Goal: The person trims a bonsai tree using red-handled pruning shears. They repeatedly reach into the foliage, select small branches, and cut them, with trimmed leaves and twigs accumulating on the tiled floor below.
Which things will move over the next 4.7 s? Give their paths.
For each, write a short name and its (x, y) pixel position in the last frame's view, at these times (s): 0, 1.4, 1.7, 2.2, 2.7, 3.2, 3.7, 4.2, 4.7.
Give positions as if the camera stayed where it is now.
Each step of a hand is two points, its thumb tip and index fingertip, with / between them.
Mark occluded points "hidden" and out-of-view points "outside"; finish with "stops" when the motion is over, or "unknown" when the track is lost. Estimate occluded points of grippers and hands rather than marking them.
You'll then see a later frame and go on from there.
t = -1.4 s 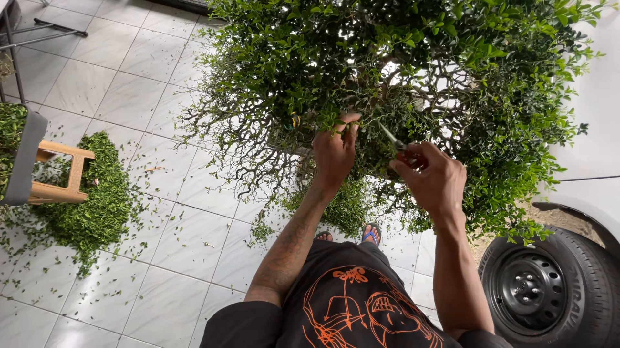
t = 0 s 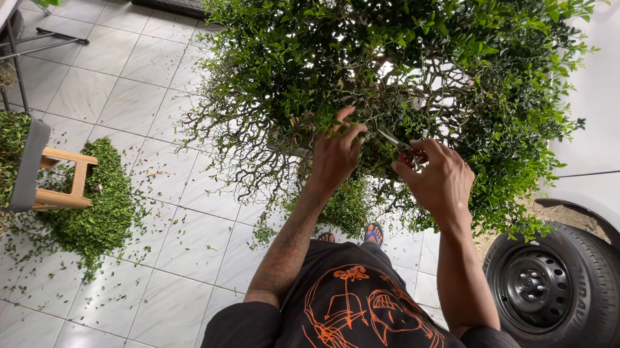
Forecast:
red-handled pruning shears: (405, 150) (396, 145) (394, 146) (404, 142) (401, 147) (405, 152) (398, 149) (386, 151) (392, 151)
right hand: (394, 163)/(416, 148) (390, 159)/(404, 140) (386, 158)/(400, 142) (396, 155)/(417, 142) (393, 161)/(411, 146) (394, 166)/(416, 150) (386, 160)/(405, 146) (379, 167)/(394, 150) (382, 165)/(396, 149)

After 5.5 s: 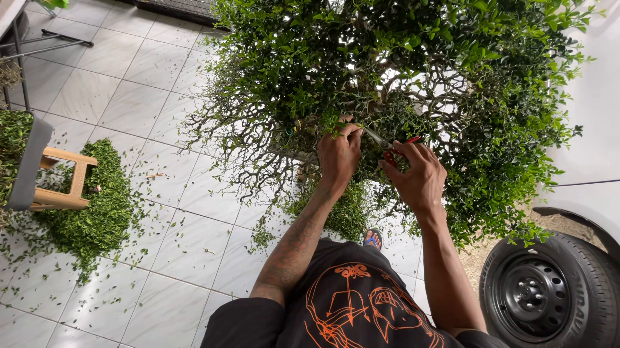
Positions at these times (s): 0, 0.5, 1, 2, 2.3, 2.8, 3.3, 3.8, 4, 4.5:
red-handled pruning shears: (390, 147) (404, 152) (385, 176) (386, 173) (392, 174) (390, 173) (385, 172) (382, 170) (382, 168) (386, 165)
left hand: (360, 128)/(359, 127) (359, 131)/(364, 128) (364, 141)/(363, 140) (367, 142)/(367, 140) (371, 142)/(367, 139) (368, 142)/(366, 141) (365, 141)/(364, 143) stops
right hand: (383, 160)/(394, 146) (395, 166)/(410, 153) (388, 177)/(375, 177) (389, 173)/(381, 177) (393, 175)/(385, 177) (390, 172)/(382, 177) (387, 173)/(379, 179) (383, 167)/(376, 172) (382, 167)/(377, 171) (384, 169)/(384, 168)

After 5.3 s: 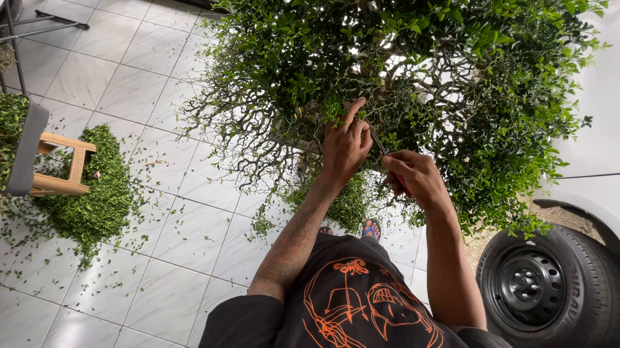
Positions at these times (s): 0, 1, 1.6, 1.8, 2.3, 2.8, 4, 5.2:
red-handled pruning shears: (386, 159) (388, 162) (386, 159) (382, 159) (382, 156) (393, 156) (396, 145) (404, 143)
right hand: (384, 160)/(384, 163) (396, 155)/(376, 165) (401, 153)/(374, 165) (398, 156)/(369, 164) (399, 154)/(369, 161) (382, 169)/(396, 155) (391, 158)/(400, 137) (397, 158)/(408, 136)

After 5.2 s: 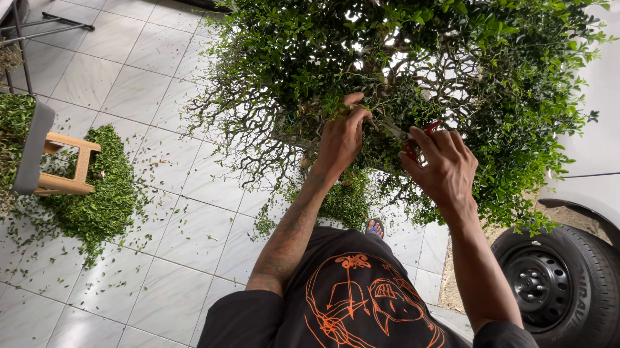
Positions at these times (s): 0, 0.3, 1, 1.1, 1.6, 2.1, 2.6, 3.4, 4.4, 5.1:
red-handled pruning shears: (408, 139) (401, 140) (412, 147) (414, 153) (418, 155) (420, 161) (418, 154) (422, 157) (430, 159) (422, 156)
left hand: (363, 119)/(368, 121) (361, 116)/(369, 116) (362, 130)/(367, 128) (367, 132)/(371, 127) (370, 132)/(367, 133) (385, 130)/(384, 126) (386, 127)/(384, 126) (387, 129)/(383, 128) stops
right hand: (401, 154)/(412, 131) (399, 152)/(401, 134) (402, 159)/(418, 136) (402, 167)/(419, 146) (406, 171)/(425, 148) (410, 175)/(428, 156) (412, 166)/(424, 146) (411, 169)/(430, 152) (419, 171)/(438, 154) (410, 169)/(430, 154)

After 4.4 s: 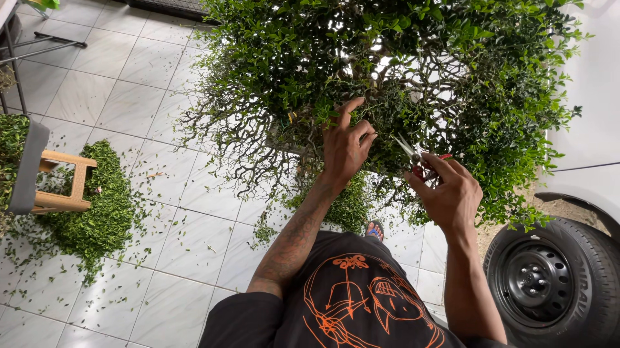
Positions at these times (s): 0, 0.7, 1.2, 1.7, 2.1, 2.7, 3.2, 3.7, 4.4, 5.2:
red-handled pruning shears: (418, 160) (410, 158) (410, 159) (406, 163) (406, 167) (406, 172) (406, 173) (398, 151) (390, 137) (399, 129)
left hand: (374, 132)/(369, 132) (373, 133)/(369, 135) (373, 132)/(368, 135) (375, 131)/(370, 133) (377, 132)/(375, 129) (375, 134)/(370, 138) (378, 135)/(369, 143) (361, 132)/(357, 126) (363, 124)/(349, 100) (355, 104)/(357, 94)
right hand: (408, 173)/(425, 155) (398, 172)/(418, 156) (399, 171)/(417, 156) (397, 176)/(411, 159) (397, 180)/(411, 160) (396, 188)/(409, 167) (398, 188)/(410, 169) (390, 164)/(406, 146) (381, 152)/(395, 132) (390, 141)/(409, 123)

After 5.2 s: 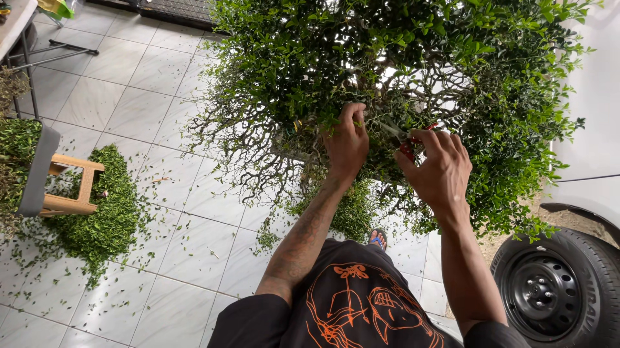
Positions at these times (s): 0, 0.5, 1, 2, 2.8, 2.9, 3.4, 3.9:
red-handled pruning shears: (404, 138) (406, 137) (404, 149) (398, 154) (389, 152) (388, 153) (397, 152) (402, 144)
left hand: (361, 114)/(363, 104) (362, 129)/(361, 95) (369, 121)/(356, 97) (373, 128)/(366, 117) (364, 125)/(368, 123) (364, 125)/(369, 123) (364, 128)/(365, 126) (363, 130)/(363, 132)
right hand: (395, 150)/(414, 133) (396, 151)/(416, 133) (396, 162)/(413, 147) (392, 166)/(405, 152) (381, 164)/(394, 151) (381, 165)/(393, 153) (388, 165)/(401, 153) (396, 157)/(410, 138)

